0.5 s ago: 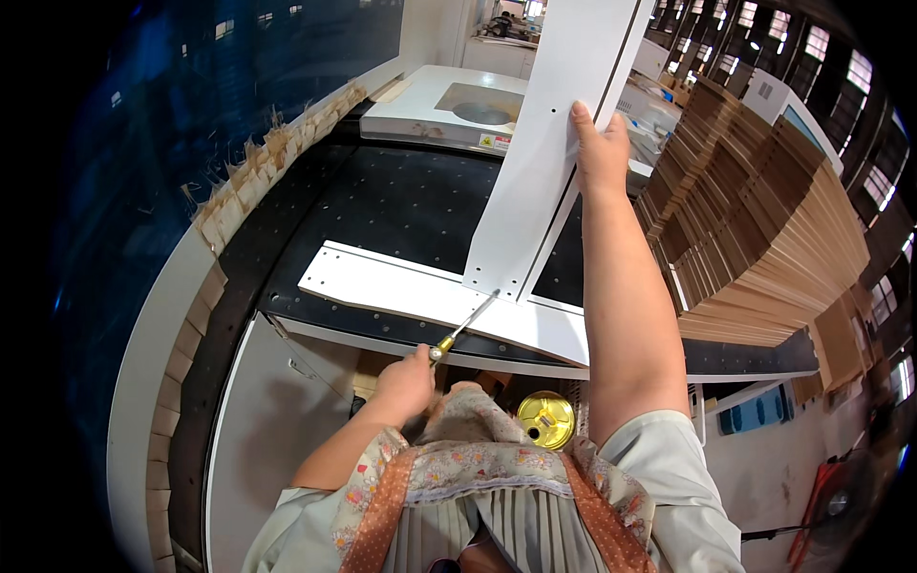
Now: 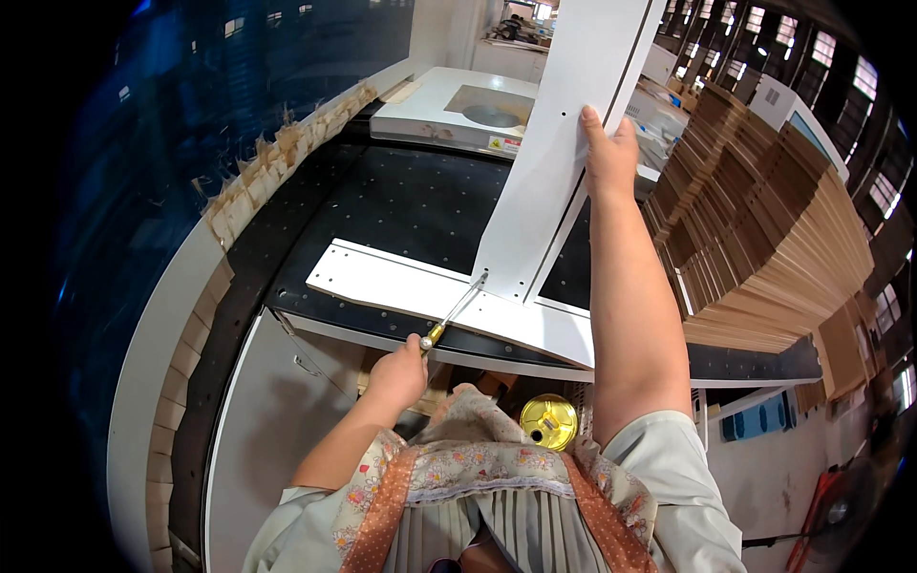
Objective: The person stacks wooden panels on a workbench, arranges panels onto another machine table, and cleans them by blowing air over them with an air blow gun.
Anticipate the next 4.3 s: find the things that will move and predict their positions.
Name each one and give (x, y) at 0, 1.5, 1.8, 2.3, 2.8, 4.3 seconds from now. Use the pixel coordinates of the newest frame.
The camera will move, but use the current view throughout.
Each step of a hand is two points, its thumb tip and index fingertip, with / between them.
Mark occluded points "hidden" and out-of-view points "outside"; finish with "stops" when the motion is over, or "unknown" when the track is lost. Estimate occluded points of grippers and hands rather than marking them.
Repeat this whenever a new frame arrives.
long white drilled wooden panel: (579, 122) (597, 146) (752, 230) (734, 551) outside outside
yellow-handled screwdriver: (447, 319) (434, 357) (478, 365) (553, 475) (554, 508) (525, 525)
left hand: (424, 361)/(413, 351) (404, 394)/(396, 375) (436, 397)/(439, 377) (512, 468)/(521, 449) (529, 488)/(541, 476) (530, 513)/(535, 501)
right hand: (588, 106)/(594, 109) (579, 187)/(583, 187) (740, 256)/(738, 245) (719, 553)/(717, 552) outside outside

